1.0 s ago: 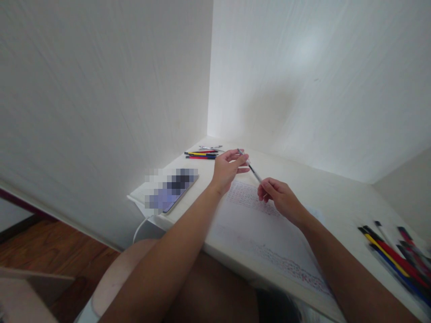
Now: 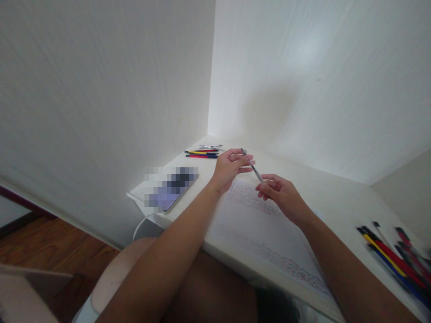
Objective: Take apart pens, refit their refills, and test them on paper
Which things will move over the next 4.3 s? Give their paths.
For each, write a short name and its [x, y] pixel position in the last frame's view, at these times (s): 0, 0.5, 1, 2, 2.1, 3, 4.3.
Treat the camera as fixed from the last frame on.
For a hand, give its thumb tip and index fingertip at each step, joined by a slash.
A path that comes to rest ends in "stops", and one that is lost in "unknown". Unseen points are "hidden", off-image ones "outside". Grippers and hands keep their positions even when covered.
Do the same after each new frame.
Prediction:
clear ballpoint pen: [255, 169] [256, 167] [256, 167] [254, 168] [254, 169] [261, 180] [305, 221]
left hand: [254, 156]/[246, 154] [254, 155]/[245, 154] [251, 154]/[241, 156] [252, 153]/[242, 152] [253, 155]/[243, 148] [264, 164]/[259, 150] [257, 201]/[248, 194]
right hand: [259, 184]/[258, 180] [264, 180]/[262, 180] [268, 179]/[266, 184] [263, 181]/[261, 193] [261, 182]/[257, 191] [257, 188]/[260, 198] [277, 211]/[278, 215]

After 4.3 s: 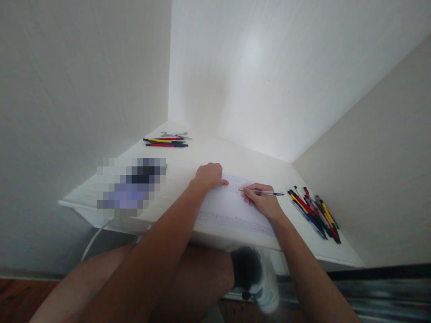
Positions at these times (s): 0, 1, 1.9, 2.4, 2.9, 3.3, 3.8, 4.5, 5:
clear ballpoint pen: [263, 192] [262, 192] [262, 192] [263, 192] [268, 191] [291, 216] [311, 227] [308, 227] [307, 227]
right hand: [244, 189]/[244, 192] [244, 191]/[243, 197] [245, 191]/[245, 197] [246, 191]/[245, 197] [250, 187]/[250, 194] [270, 210]/[266, 217] [286, 221]/[287, 231] [289, 223]/[288, 232] [287, 226]/[286, 233]

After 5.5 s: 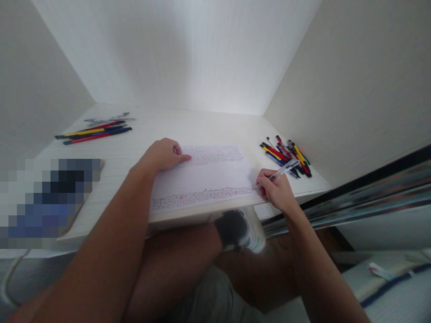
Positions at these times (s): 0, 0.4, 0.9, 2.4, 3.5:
clear ballpoint pen: [277, 174] [292, 173] [299, 165] [281, 161] [273, 159]
left hand: [189, 158]/[179, 159] [190, 158]/[179, 159] [190, 157]/[179, 158] [180, 139]/[174, 143] [235, 264]/[231, 239]
right hand: [259, 179]/[260, 187] [273, 166]/[273, 174] [303, 160]/[301, 162] [272, 161]/[267, 163] [274, 164]/[276, 163]

